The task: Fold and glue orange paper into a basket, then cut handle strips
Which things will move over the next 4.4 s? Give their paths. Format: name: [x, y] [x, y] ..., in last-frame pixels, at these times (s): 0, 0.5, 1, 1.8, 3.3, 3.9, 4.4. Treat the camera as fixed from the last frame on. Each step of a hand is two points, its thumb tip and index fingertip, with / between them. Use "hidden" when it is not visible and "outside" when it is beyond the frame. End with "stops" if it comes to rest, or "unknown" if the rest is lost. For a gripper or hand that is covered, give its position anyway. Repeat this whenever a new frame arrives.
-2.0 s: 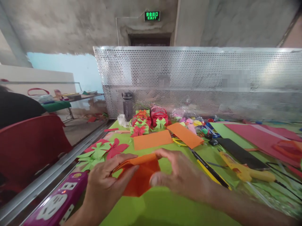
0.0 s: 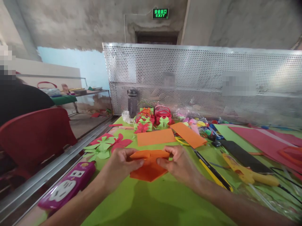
folded orange paper: [149, 165] [148, 170] [146, 170] [140, 158] [142, 164] [153, 145] [151, 147]
left hand: [147, 161]/[148, 159] [150, 168]/[150, 164] [149, 165]/[148, 164] [142, 153]/[145, 150] [146, 158]/[149, 152] [144, 156]/[137, 139] [144, 155]/[141, 153]
right hand: [159, 161]/[159, 164] [157, 169]/[157, 171] [154, 163]/[158, 169] [151, 163]/[150, 156] [156, 154]/[157, 163] [170, 141]/[170, 148] [168, 144]/[169, 150]

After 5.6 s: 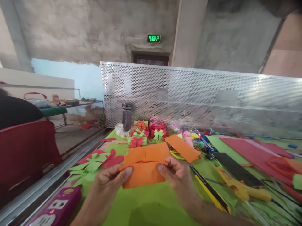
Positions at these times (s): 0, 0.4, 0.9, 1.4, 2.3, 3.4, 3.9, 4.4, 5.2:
folded orange paper: [144, 166] [143, 170] [142, 179] [144, 186] [145, 187] [147, 195] [147, 198] [142, 190] [149, 200]
left hand: [136, 170]/[139, 168] [138, 173]/[140, 168] [140, 177]/[142, 169] [145, 183]/[147, 175] [145, 184]/[148, 177] [135, 184]/[138, 186] [145, 185]/[143, 178] [139, 179]/[139, 177] [146, 188]/[149, 187]
right hand: [158, 165]/[167, 174] [155, 170]/[162, 177] [152, 179]/[151, 178] [148, 185]/[143, 181] [151, 181]/[153, 188] [160, 184]/[154, 193] [159, 188]/[151, 197] [160, 179]/[156, 181] [152, 190]/[154, 197]

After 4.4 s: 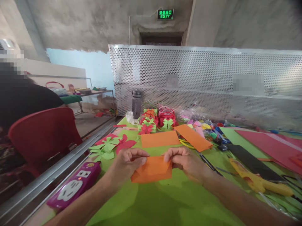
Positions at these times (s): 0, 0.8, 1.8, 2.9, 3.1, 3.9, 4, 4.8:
folded orange paper: [153, 169] [159, 179] [159, 178] [157, 164] [156, 163] [159, 188] [158, 189] [152, 176]
left hand: [150, 160]/[149, 159] [157, 169]/[159, 168] [161, 170]/[156, 169] [152, 159]/[152, 160] [151, 157]/[151, 159] [158, 176]/[157, 184] [158, 178]/[158, 185] [151, 165]/[146, 173]
right hand: [170, 163]/[166, 163] [162, 171]/[164, 177] [162, 169]/[164, 176] [161, 160]/[168, 163] [162, 158]/[164, 160] [163, 176]/[163, 182] [162, 177]/[163, 183] [169, 167]/[168, 171]

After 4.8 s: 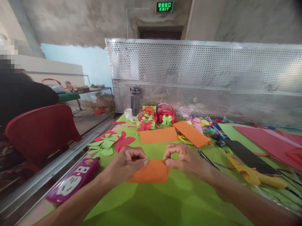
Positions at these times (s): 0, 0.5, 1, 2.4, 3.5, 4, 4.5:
folded orange paper: [150, 171] [150, 172] [155, 177] [160, 163] [162, 161] [161, 160] hidden
left hand: [149, 161]/[144, 168] [150, 162]/[144, 168] [157, 167]/[153, 174] [145, 155]/[147, 158] [153, 153]/[156, 161] [149, 157]/[155, 158] [158, 168]/[160, 168]
right hand: [167, 162]/[167, 166] [171, 161]/[165, 165] [159, 167]/[160, 175] [168, 154]/[173, 161] [169, 154]/[175, 160] unknown

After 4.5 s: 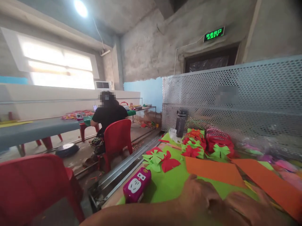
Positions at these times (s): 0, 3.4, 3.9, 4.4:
left hand: [213, 209]/[216, 210] outside unknown

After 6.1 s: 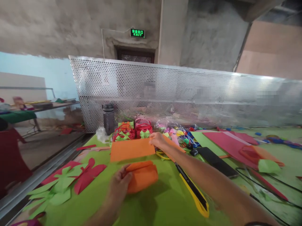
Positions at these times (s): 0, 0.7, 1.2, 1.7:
folded orange paper: [141, 176] [137, 168] stops
long orange paper strip: [133, 149] [145, 191] outside outside
left hand: [135, 172]/[133, 164] [93, 172]/[84, 147] outside outside
right hand: [147, 137]/[148, 135] [183, 182]/[181, 188] outside outside

